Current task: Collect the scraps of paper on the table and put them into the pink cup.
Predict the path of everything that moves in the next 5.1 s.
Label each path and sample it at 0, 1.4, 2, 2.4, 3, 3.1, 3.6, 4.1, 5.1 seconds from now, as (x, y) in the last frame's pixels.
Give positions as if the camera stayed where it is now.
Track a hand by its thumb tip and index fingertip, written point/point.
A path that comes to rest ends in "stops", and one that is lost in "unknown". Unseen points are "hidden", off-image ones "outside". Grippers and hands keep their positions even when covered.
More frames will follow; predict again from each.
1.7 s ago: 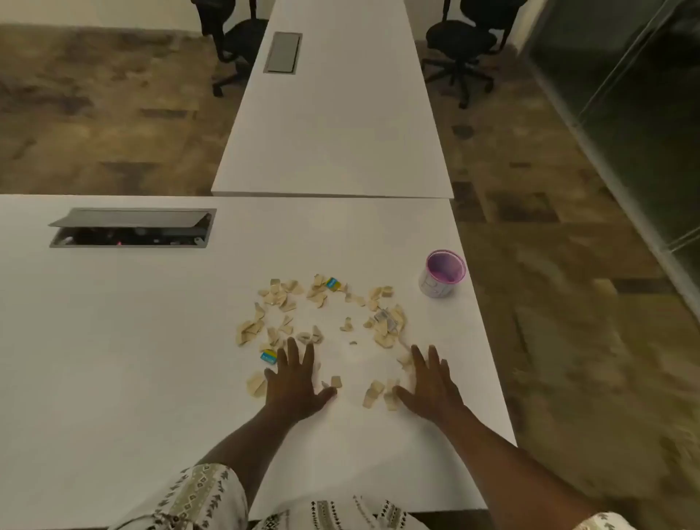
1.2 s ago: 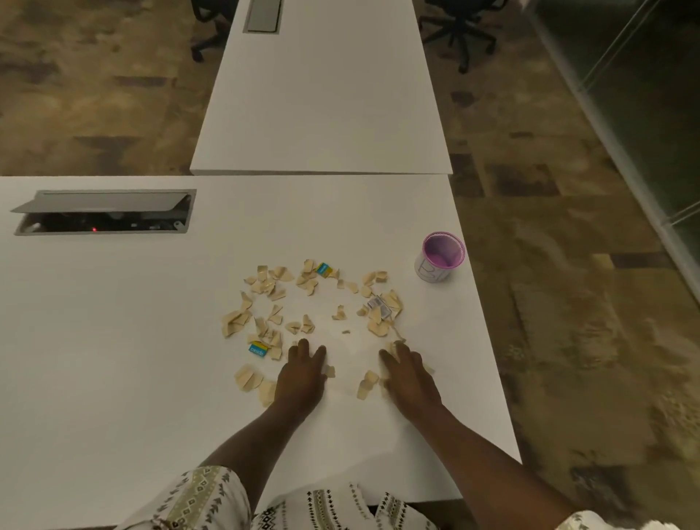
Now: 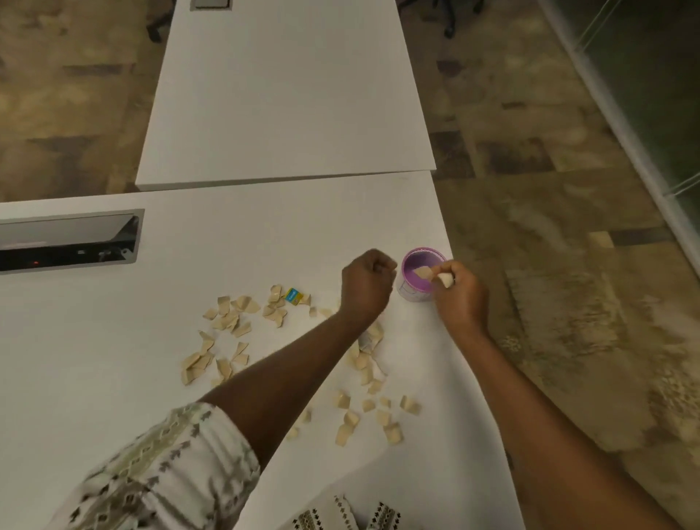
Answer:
bunch of printed and tan paper scraps: (366, 343) (360, 350) (359, 345) (368, 317) (420, 269) (424, 266) (422, 274) stops
bunch of long tan paper scraps: (376, 332) (371, 332) (386, 336) (398, 313) (435, 286) (431, 285) (421, 284) stops
bunch of tan paper scraps: (352, 302) (352, 302) (352, 302) (352, 302) (352, 302) (352, 302) (352, 302) (352, 302) (343, 324)
left hand: (382, 274)/(391, 272) (349, 354)/(352, 340) (366, 349)/(355, 313) (372, 321)/(365, 312) (425, 267)/(419, 259) (428, 265)/(425, 256) (401, 271)/(396, 254) (336, 326)/(326, 291) (326, 339)/(330, 335)
right hand: (435, 280)/(432, 276) (378, 354)/(369, 330) (392, 340)/(390, 336) (405, 318)/(406, 314) (440, 269)/(438, 270) (441, 265)/(438, 267) (447, 260)/(439, 260) (368, 327)/(368, 297) (363, 336)/(355, 332)

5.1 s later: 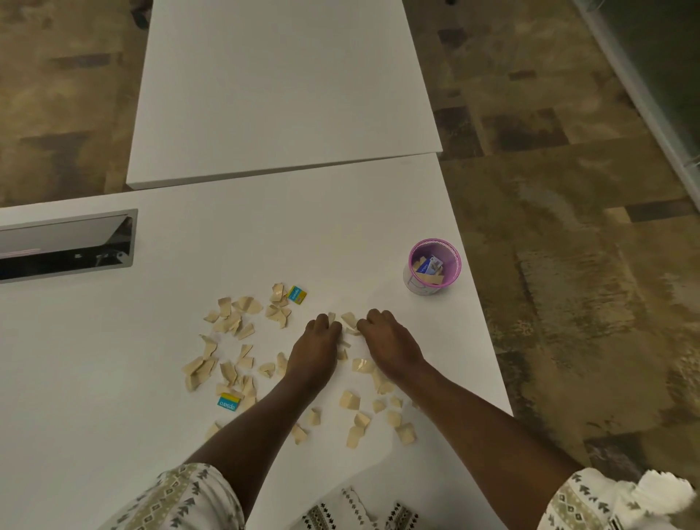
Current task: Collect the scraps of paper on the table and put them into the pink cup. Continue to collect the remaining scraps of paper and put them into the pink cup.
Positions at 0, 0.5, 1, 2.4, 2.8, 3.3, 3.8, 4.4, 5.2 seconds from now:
bunch of tan paper scraps: (350, 321) (408, 299) (440, 256) hidden hidden hidden hidden hidden hidden
bunch of tan paper scraps: (380, 381) (380, 381) (380, 381) (380, 368) (362, 364) (375, 381) (398, 343) (441, 256) (434, 269)
bunch of tan paper scraps: hidden (357, 420) (357, 420) (342, 363) (345, 370) (349, 378) (349, 346) (424, 244) (427, 265)
left hand: (333, 339)/(336, 334) (347, 305)/(357, 303) (426, 256)/(432, 246) (347, 394)/(344, 370) (364, 412)/(371, 381) (346, 390)/(354, 393) (347, 346)/(355, 351) (426, 248)/(430, 248) (437, 242)/(422, 258)
right hand: (371, 335)/(363, 330) (403, 300)/(401, 296) (450, 258)/(446, 250) (389, 377)/(382, 349) (380, 401)/(355, 364) (389, 378)/(377, 376) (403, 343)/(398, 341) (449, 253)/(446, 252) (449, 255)/(443, 257)

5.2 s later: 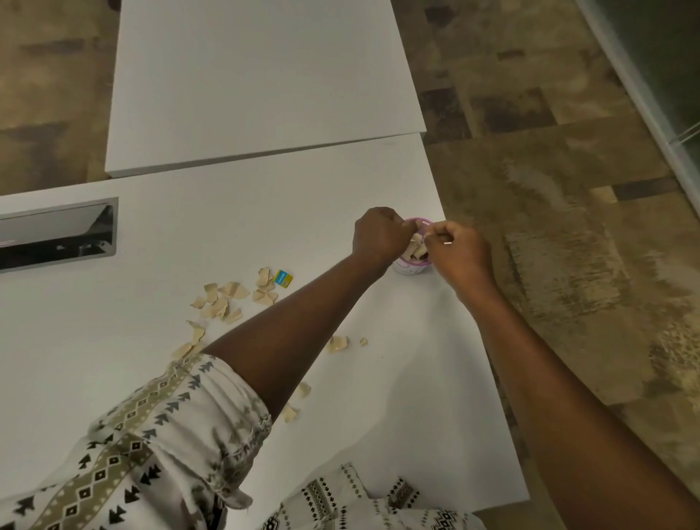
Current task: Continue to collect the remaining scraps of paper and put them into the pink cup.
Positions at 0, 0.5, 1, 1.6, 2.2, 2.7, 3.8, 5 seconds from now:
bunch of tan paper scraps: (328, 307) (328, 307) (324, 312) (302, 327) (307, 340) (329, 326) (431, 234) (412, 250)
bunch of tan paper scraps: (264, 349) (264, 349) (264, 349) (288, 344) (290, 339) (297, 339) (419, 229) (408, 248)
left hand: (418, 219)/(403, 236) (311, 314)/(308, 315) (306, 420)/(274, 401) (299, 354)/(277, 331) (303, 354)/(300, 342) (288, 339)/(293, 335) (415, 234)/(420, 226) (273, 378)/(253, 351)
right hand: (430, 232)/(425, 234) (370, 332)/(368, 324) (332, 331)/(331, 288) (324, 358)/(294, 325) (317, 349)/(310, 344) (334, 325)/(328, 326) (434, 234)/(428, 231) (324, 334)/(335, 310)

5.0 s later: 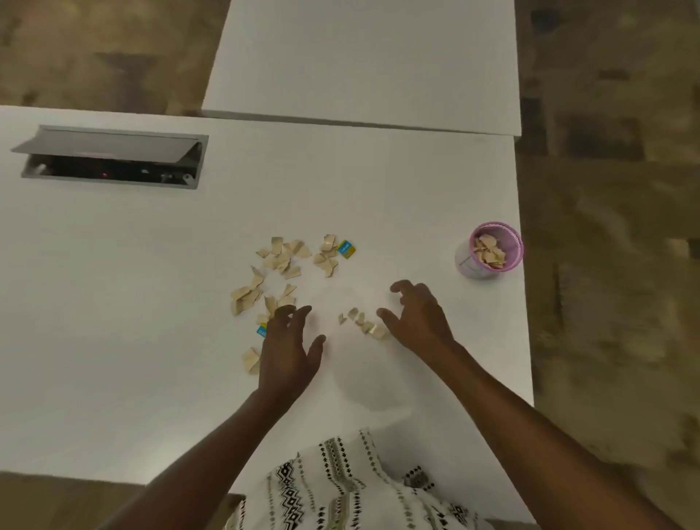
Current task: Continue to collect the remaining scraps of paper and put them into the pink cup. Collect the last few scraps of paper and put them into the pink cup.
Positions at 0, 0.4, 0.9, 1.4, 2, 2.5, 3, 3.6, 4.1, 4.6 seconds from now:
blue and yellow paper scrap: (262, 329) (262, 329) (284, 317) (274, 327) (284, 331) (292, 334) hidden hidden hidden hidden
bunch of tan paper scraps: (245, 296) (245, 296) (245, 296) (264, 297) (289, 293) (291, 288) (327, 274) (488, 235) (500, 250) (491, 250)
bunch of tan paper scraps: (369, 325) (337, 314) (319, 311) (301, 309) (301, 317) (330, 323) (375, 281) (511, 248) (513, 248) (501, 244)
left hand: (323, 339)/(308, 309) (299, 375)/(258, 349) (302, 348)/(273, 315) (283, 339)/(267, 299) (289, 310)/(284, 280) (288, 305)/(290, 305) (313, 277)/(327, 273) (464, 236)/(479, 241) (501, 230)/(496, 233) (498, 219)/(492, 230)
right hand: (380, 311)/(394, 291) (345, 329)/(346, 310) (304, 333)/(285, 284) (313, 327)/(302, 312) (312, 336)/(299, 310) (335, 311)/(327, 308) (373, 276)/(371, 275) (512, 249)/(510, 248) (523, 249)/(518, 240) (521, 246)/(513, 239)

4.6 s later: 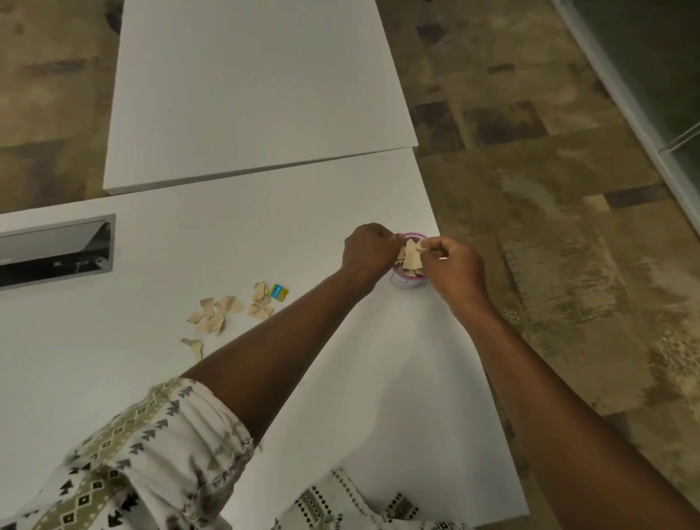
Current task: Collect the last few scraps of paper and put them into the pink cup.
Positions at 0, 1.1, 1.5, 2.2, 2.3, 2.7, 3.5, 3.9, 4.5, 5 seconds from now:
blue and yellow paper scrap: hidden (235, 393) (236, 389) (265, 350) (281, 335) (372, 264) (415, 248) (411, 258) stops
small bunch of tan paper scraps: hidden (270, 376) (281, 398) (323, 336) (334, 324) (406, 263) (432, 255) hidden hidden hidden
left hand: (399, 233)/(396, 246) (263, 449)/(240, 380) (236, 417)/(246, 382) (273, 357)/(270, 335) (290, 344)/(285, 321) (377, 276)/(378, 250) (418, 257)/(421, 229) (380, 262)/(377, 239) (359, 319)/(356, 300) (326, 343)/(323, 325)
right hand: (428, 252)/(422, 247) (294, 386)/(260, 372) (296, 383)/(289, 385) (328, 337)/(327, 336) (338, 325)/(336, 323) (408, 268)/(409, 263) (435, 253)/(431, 238) (400, 290)/(399, 253) (397, 281)/(397, 254) (403, 296)/(409, 294)

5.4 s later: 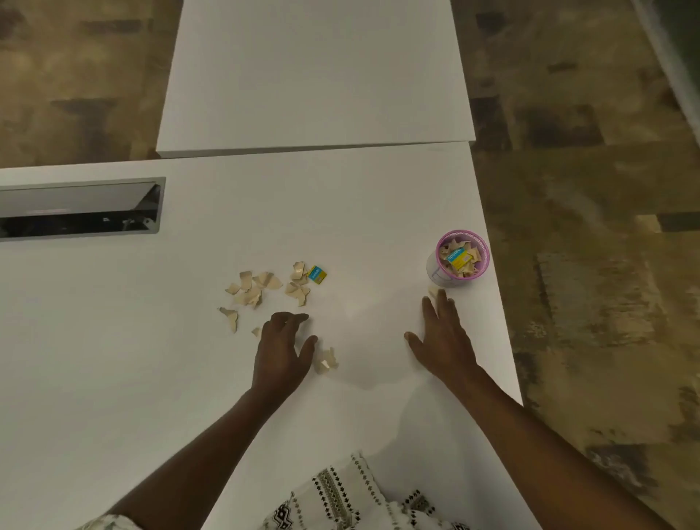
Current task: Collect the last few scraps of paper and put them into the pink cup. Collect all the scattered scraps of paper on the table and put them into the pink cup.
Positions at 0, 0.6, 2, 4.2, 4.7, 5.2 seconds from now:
bunch of tan paper scraps: (249, 295) (249, 293) (289, 331) hidden (459, 244) (459, 246)
bunch of tan paper scraps: (297, 291) (295, 288) (308, 333) hidden (465, 247) (470, 250)
left hand: (314, 339)/(307, 318) (282, 313)/(258, 283) (294, 346)/(296, 336) (456, 246)/(461, 244) (441, 251)/(459, 234) (408, 288)/(405, 264)
right hand: (409, 330)/(428, 297) (301, 327)/(295, 294) (317, 339)/(309, 330) (466, 250)/(463, 247) (482, 243)/(472, 232) (424, 284)/(443, 249)

